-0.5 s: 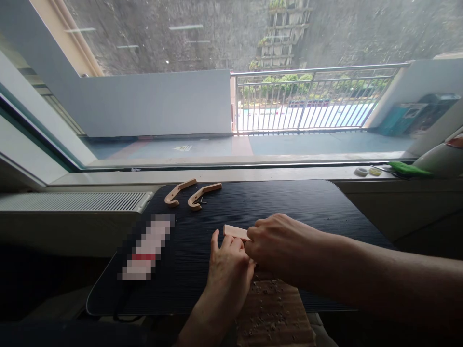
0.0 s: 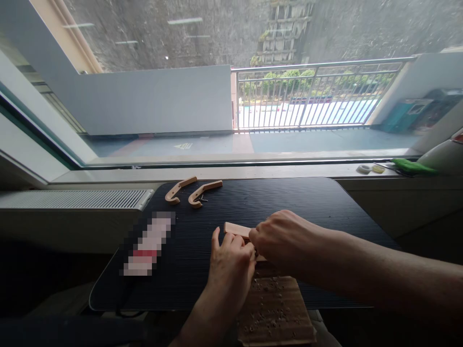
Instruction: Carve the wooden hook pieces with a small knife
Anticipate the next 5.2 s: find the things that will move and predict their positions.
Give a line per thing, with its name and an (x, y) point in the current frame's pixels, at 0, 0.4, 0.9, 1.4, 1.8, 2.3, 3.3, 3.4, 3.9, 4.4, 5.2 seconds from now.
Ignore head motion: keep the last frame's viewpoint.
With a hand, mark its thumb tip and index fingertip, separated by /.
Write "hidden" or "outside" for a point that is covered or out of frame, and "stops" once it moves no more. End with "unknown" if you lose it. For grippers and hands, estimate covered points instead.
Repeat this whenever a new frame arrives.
right hand: (269, 252)/(267, 254) (269, 250)/(266, 252) (271, 248)/(269, 255) (266, 251)/(268, 252) (269, 257)/(264, 266) (263, 251)/(266, 258) (265, 252)/(267, 260) (264, 251)/(266, 258) (268, 253)/(269, 259) (269, 251)/(273, 261) (265, 256)/(266, 262)

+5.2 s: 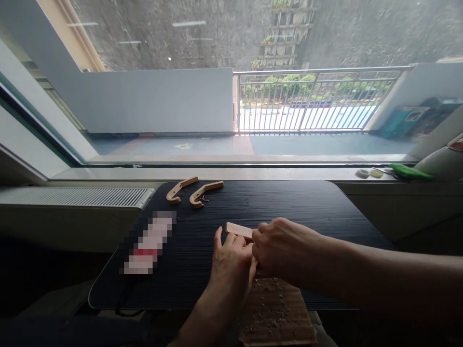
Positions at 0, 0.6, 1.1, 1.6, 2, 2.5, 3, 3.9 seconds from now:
cardboard block with two wooden hooks attached: (272, 286) (270, 282) (271, 285) (273, 251) (263, 238) (262, 259) (256, 262) (254, 262)
black-handled screwdriver: hidden (260, 244) (312, 298) (269, 230) (308, 246) (302, 260) (280, 252) (267, 257)
left hand: (254, 256)/(257, 250) (254, 255)/(257, 255) (249, 235)/(253, 230) (266, 324)/(266, 306) (259, 253)/(247, 227) (240, 274)/(251, 261) (243, 277)/(244, 253) (238, 281)/(234, 253)
right hand: (269, 255)/(270, 261) (266, 243)/(273, 245) (319, 293)/(308, 295) (273, 228)/(269, 230) (314, 237)/(314, 234) (307, 253)/(308, 257) (276, 249)/(277, 251) (285, 260)/(274, 273)

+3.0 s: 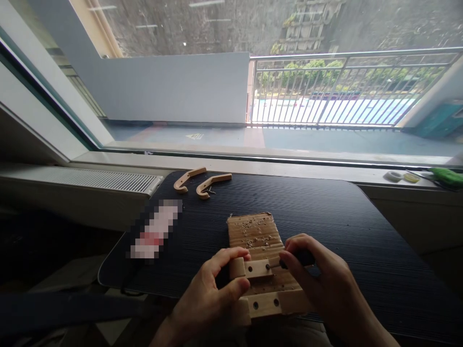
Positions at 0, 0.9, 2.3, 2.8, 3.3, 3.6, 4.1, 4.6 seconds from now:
black-handled screwdriver: (291, 260) (275, 265) hidden (302, 252) (301, 250) (297, 251) (287, 262) hidden
left hand: (246, 282)/(248, 254) (241, 284)/(238, 253) (242, 284)/(243, 267) (244, 284)/(246, 258) (244, 284)/(248, 262) stops
right hand: (286, 257)/(287, 259) (296, 270)/(283, 284) unknown

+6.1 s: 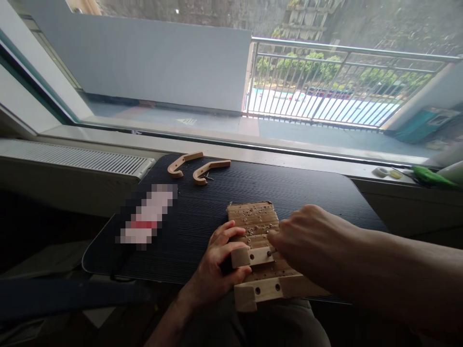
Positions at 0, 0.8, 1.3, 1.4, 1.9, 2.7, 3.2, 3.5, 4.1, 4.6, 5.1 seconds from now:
right hand: (315, 261)/(308, 266) (310, 260)/(305, 272) (292, 263)/(302, 275) (290, 263)/(299, 275) (304, 261)/(311, 274) (305, 257)/(302, 267) (305, 262)/(299, 265) (299, 251)/(293, 262) (303, 259)/(300, 263) (293, 262)/(294, 271) (294, 255)/(284, 254)

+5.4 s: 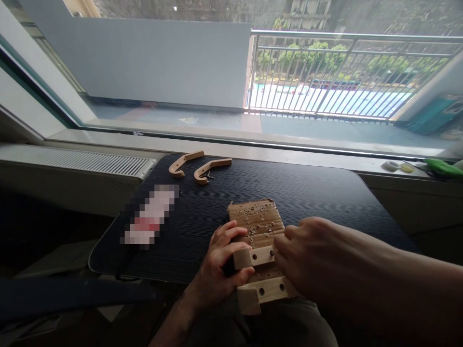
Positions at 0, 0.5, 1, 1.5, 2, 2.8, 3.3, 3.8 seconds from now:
cardboard block with two wooden hooks attached: (260, 251) (260, 250) (260, 250) (261, 249) (260, 251) (269, 251) stops
black-handled screwdriver: hidden hidden hidden hidden hidden (329, 231) (318, 232) (318, 235)
right hand: (300, 266)/(303, 281) (298, 261)/(304, 270) (302, 267)/(298, 276) (304, 263)/(310, 273) (303, 259)/(298, 275) (319, 244)/(312, 228) (309, 245)/(299, 237) (310, 248)/(300, 239)

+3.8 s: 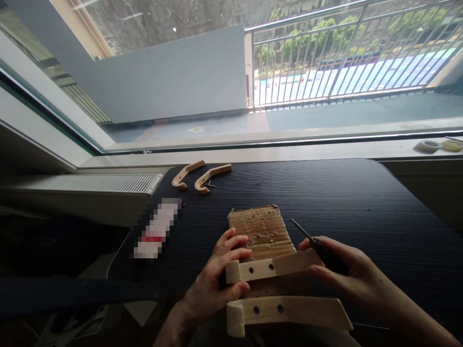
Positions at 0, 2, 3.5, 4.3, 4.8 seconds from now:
cardboard block with two wooden hooks attached: (266, 264) (254, 266) (244, 277) stops
left hand: (247, 288)/(250, 256) (256, 284)/(254, 273) (238, 270)/(248, 266) stops

